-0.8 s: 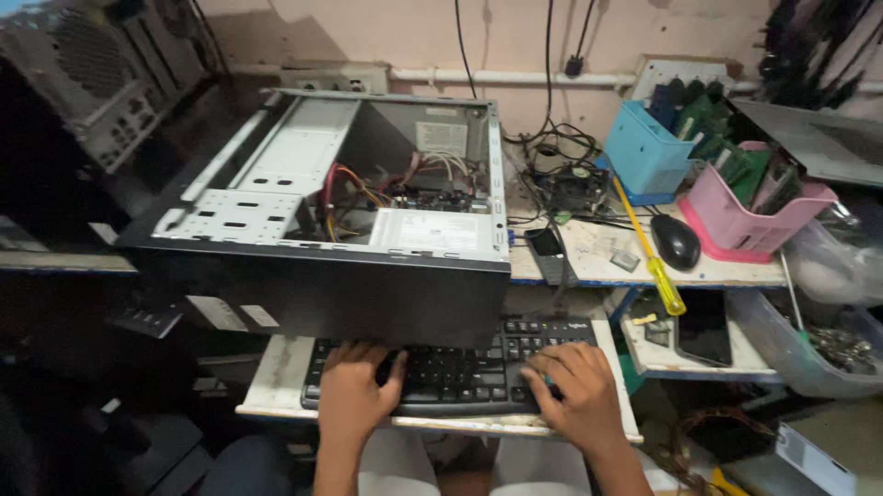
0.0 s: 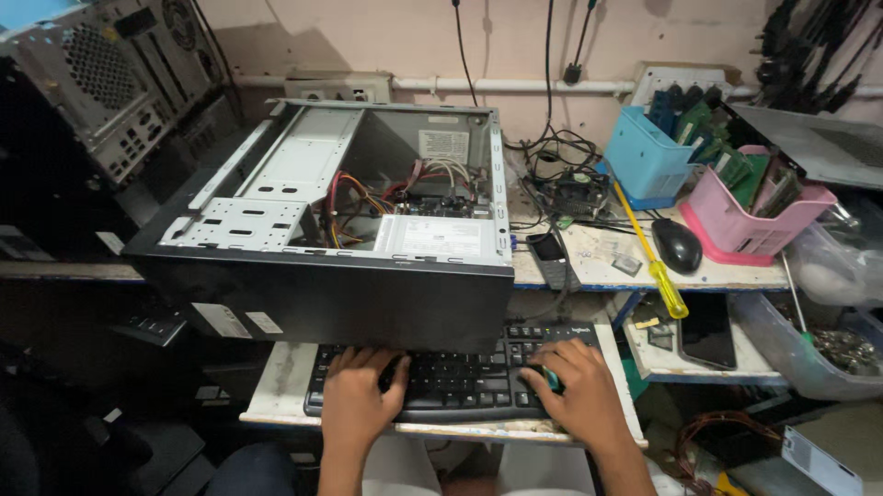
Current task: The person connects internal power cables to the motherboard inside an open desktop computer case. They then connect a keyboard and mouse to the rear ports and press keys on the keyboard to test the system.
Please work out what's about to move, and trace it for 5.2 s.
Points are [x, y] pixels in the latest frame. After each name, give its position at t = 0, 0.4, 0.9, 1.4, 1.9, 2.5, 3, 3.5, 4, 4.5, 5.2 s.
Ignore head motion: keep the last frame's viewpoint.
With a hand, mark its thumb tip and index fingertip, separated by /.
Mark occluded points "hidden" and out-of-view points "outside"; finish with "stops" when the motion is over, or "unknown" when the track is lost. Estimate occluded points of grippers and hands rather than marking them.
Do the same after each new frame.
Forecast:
dark gray cable: [567, 266] [567, 266] [567, 266] [567, 266] [567, 266] [567, 266] [605, 269] [574, 267] stops
left hand: [403, 361]/[393, 354] [403, 362]/[393, 354] [389, 355]/[378, 349] [365, 402]/[347, 384] [372, 406]/[356, 394] [365, 403]/[349, 411] [362, 406]/[349, 408] [363, 405]/[350, 407] [368, 350]/[359, 357] [377, 187]/[353, 169] [434, 217]/[387, 233]
right hand: [527, 375]/[536, 364] [576, 367]/[556, 349] [570, 354]/[564, 341] [545, 380]/[533, 359] [534, 384]/[525, 356] [552, 347]/[555, 328] [599, 300]/[601, 290] [542, 368]/[545, 349] [547, 368]/[552, 353] [546, 367]/[553, 353] [547, 352]/[553, 344]

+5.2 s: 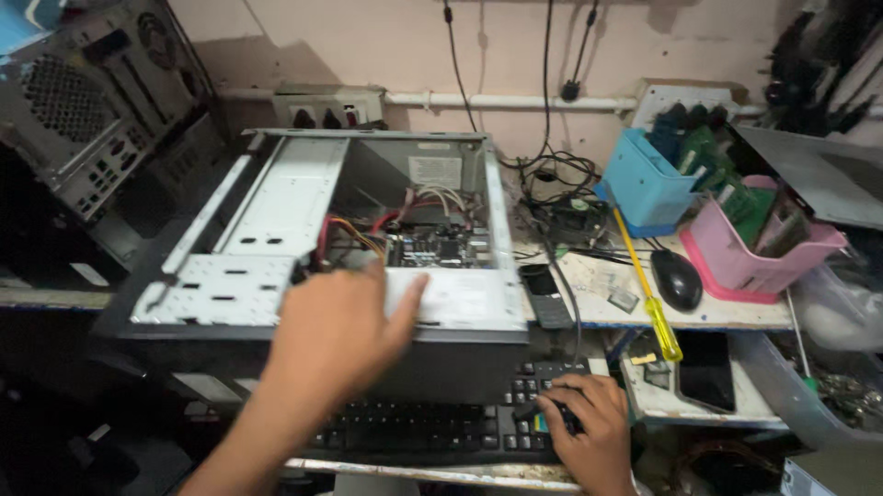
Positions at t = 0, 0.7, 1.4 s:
left hand: [421, 281]/[371, 294] [372, 290]/[356, 286] [372, 282]/[358, 280]
right hand: [543, 401]/[550, 394] [546, 218]/[564, 170] [549, 231]/[560, 180]

